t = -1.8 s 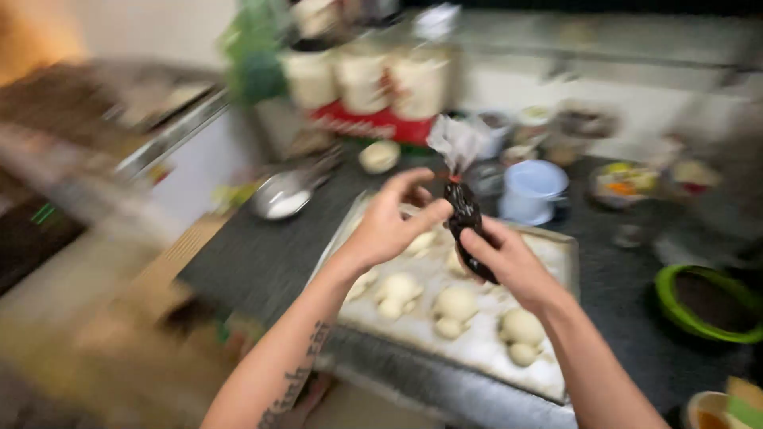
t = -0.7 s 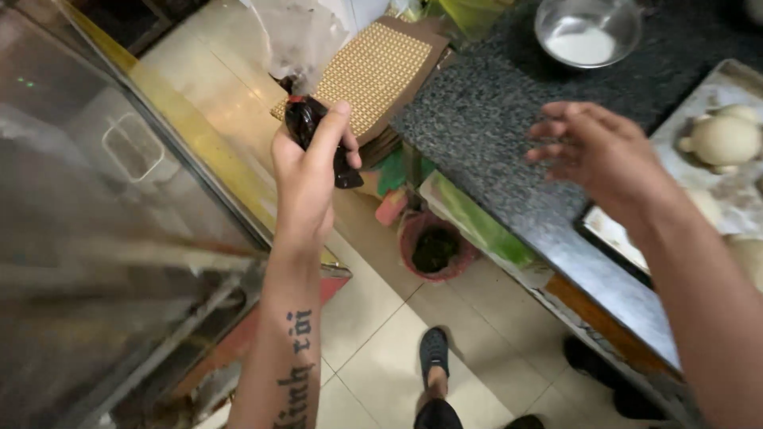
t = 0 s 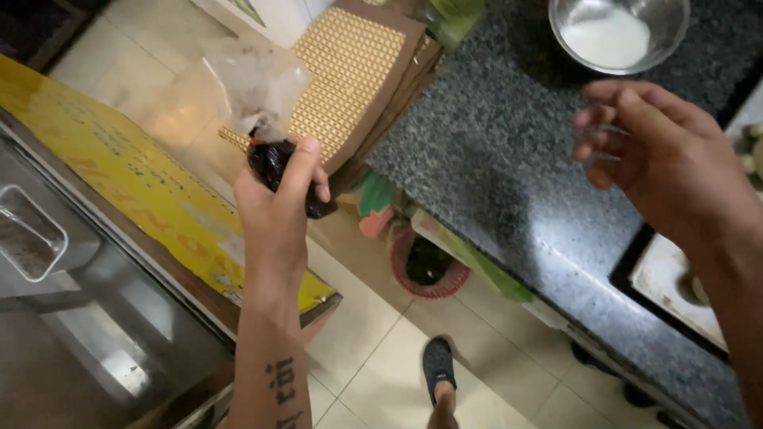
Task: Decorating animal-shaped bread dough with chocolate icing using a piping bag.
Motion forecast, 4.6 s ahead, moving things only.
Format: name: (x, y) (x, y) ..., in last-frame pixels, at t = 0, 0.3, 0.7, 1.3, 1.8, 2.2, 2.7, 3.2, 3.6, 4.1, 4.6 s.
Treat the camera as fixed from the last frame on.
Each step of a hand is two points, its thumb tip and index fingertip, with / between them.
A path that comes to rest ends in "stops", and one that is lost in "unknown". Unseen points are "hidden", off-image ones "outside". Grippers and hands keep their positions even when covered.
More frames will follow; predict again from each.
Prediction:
piping bag of chocolate icing: (274, 164) (278, 170) (288, 180) (421, 200) (636, 302) outside outside outside outside outside outside
left hand: (308, 147)/(306, 149) (309, 155)/(310, 156) (320, 166)/(321, 167) (395, 143)/(443, 161) outside outside unknown
right hand: (626, 95)/(592, 91) (630, 105)/(594, 102) (629, 109)/(590, 110) (538, 183)/(490, 178) (730, 312)/(704, 355) outside outside outside outside outside outside

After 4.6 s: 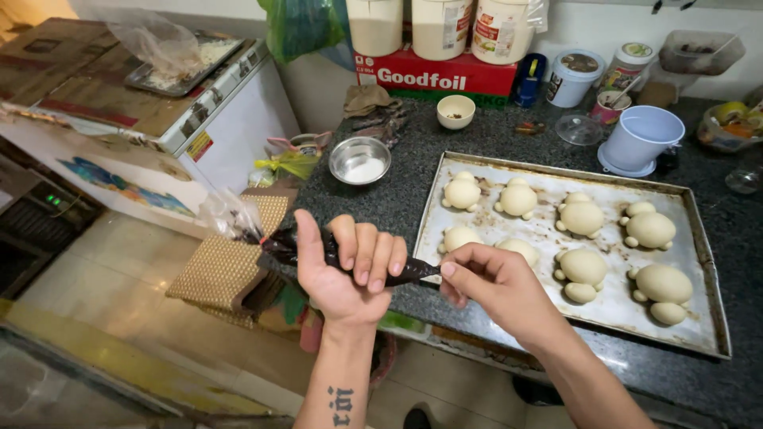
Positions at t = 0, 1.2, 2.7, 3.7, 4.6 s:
piping bag of chocolate icing: (304, 249) (466, 316) (393, 220) (329, 280) (365, 313)
left hand: (290, 216)/(339, 271) (516, 273)/(533, 260) (437, 243)/(434, 233) (346, 236)/(370, 302) (387, 269)/(420, 336)
right hand: (444, 268)/(438, 275) (482, 279)/(466, 275) (347, 183)/(377, 206) (462, 303)/(448, 303) (508, 322)/(508, 328)

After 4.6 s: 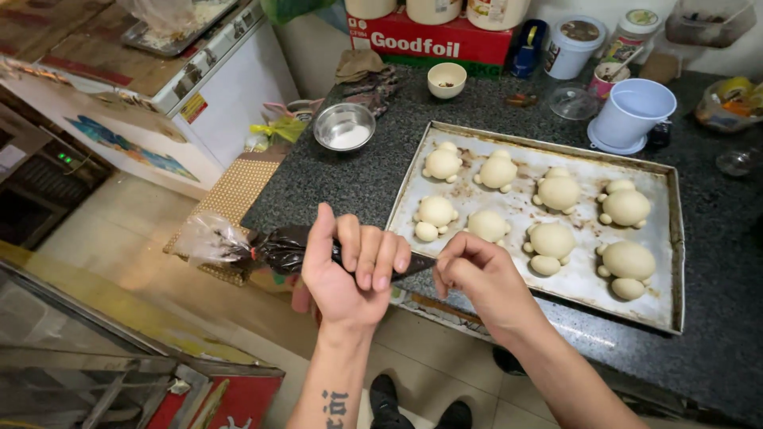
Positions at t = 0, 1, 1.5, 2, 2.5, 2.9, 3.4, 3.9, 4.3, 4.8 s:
piping bag of chocolate icing: (296, 250) (276, 219) (337, 255) (365, 253) (369, 255) (370, 252) (368, 254) (366, 253) (372, 253) (375, 255)
left hand: (314, 209)/(342, 270) (301, 189)/(319, 217) (349, 214)/(372, 228) (375, 214)/(398, 224) (380, 215)/(404, 229) (384, 215)/(405, 229) (384, 214)/(404, 228) (408, 217)/(403, 224) (389, 215)/(409, 230) (394, 215)/(413, 232)
right hand: (438, 268)/(438, 274) (394, 261)/(380, 261) (407, 254)/(393, 259) (432, 246)/(419, 248) (431, 249)/(417, 251) (429, 242)/(410, 250) (430, 246)/(413, 252) (430, 245)/(416, 245) (437, 251)/(426, 249) (443, 250)/(426, 251)

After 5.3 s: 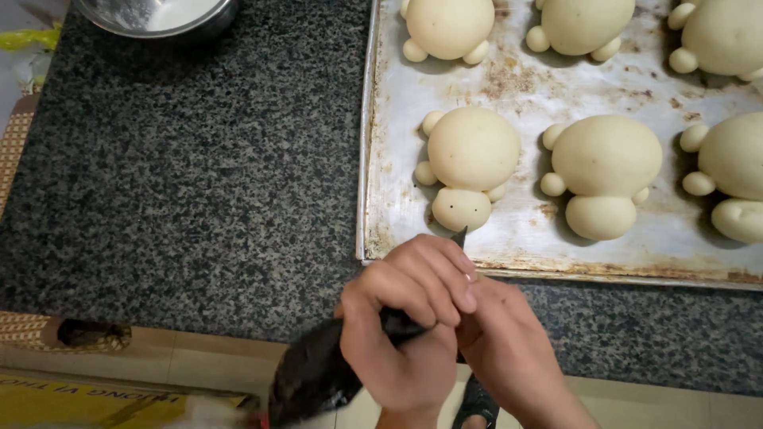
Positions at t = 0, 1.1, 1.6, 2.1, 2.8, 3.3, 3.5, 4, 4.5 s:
piping bag of chocolate icing: (320, 367) (329, 341) (325, 342) (318, 347) (311, 350) (295, 333) (301, 334) (307, 327) (308, 325)
left hand: (388, 289)/(429, 318) (372, 263)/(428, 303) (360, 263)/(420, 302) (343, 267)/(409, 301) (330, 270)/(400, 297) (325, 259)/(393, 294) (336, 257)/(402, 294) (343, 245)/(404, 287) (343, 238)/(402, 281)
right hand: (477, 290)/(451, 296) (478, 278)/(446, 288) (474, 272)/(445, 288) (468, 274)/(436, 292) (456, 274)/(423, 284) (452, 271)/(420, 284) (457, 271)/(418, 292) (455, 270)/(418, 286) (452, 263)/(416, 293)

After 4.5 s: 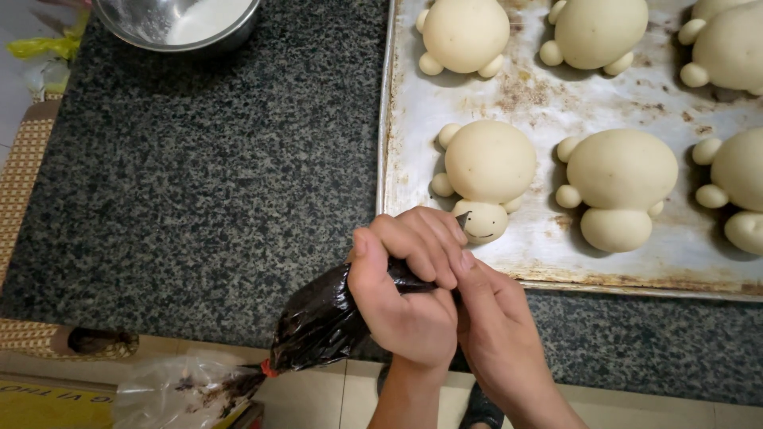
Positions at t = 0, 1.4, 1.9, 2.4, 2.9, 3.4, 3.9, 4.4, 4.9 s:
piping bag of chocolate icing: (322, 318) (344, 316) (334, 315) (340, 306) (341, 309) (324, 376) outside (525, 414) (520, 367)
left hand: (358, 230)/(418, 272) (410, 230)/(459, 278) (377, 231)/(437, 275) (403, 226)/(450, 271) (403, 225)/(451, 268) (368, 290)/(452, 330) (590, 386)/(675, 408) (604, 329)/(677, 346) (601, 283)/(653, 301)
right hand: (464, 257)/(428, 288) (479, 269)/(440, 273) (475, 262)/(442, 274) (473, 265)/(433, 270) (470, 266)/(434, 273) (485, 282)/(449, 299) (605, 301)/(545, 302) (590, 282)/(564, 293) (596, 277)/(566, 287)

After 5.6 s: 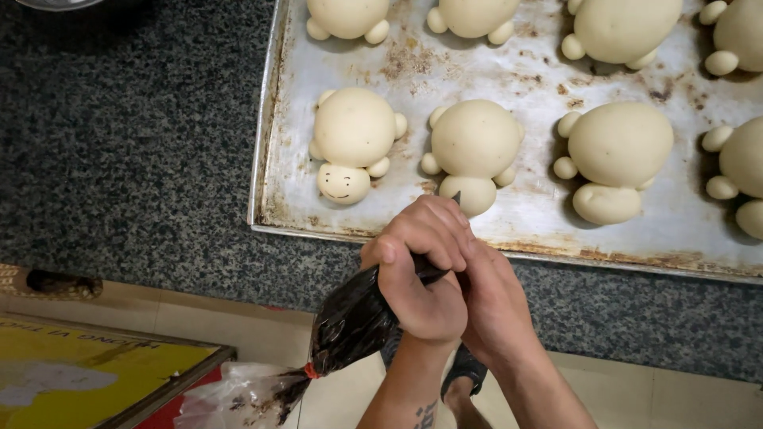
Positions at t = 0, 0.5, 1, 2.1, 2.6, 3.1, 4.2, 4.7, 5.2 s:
piping bag of chocolate icing: (353, 321) (354, 316) (362, 318) (347, 328) (345, 312) (351, 299) (340, 304) (334, 305) (333, 304)
left hand: (389, 244)/(445, 265) (395, 239)/(450, 266) (409, 242)/(463, 270) (427, 242)/(460, 275) (394, 244)/(446, 270) (399, 229)/(447, 264) (375, 230)/(431, 261) (366, 226)/(422, 257) (359, 226)/(421, 252)
right hand: (467, 236)/(428, 235) (470, 242)/(441, 251) (479, 241)/(443, 247) (482, 241)/(441, 235) (471, 252)/(452, 262) (474, 245)/(451, 258) (464, 242)/(441, 262) (460, 240)/(429, 248) (454, 233)/(422, 245)

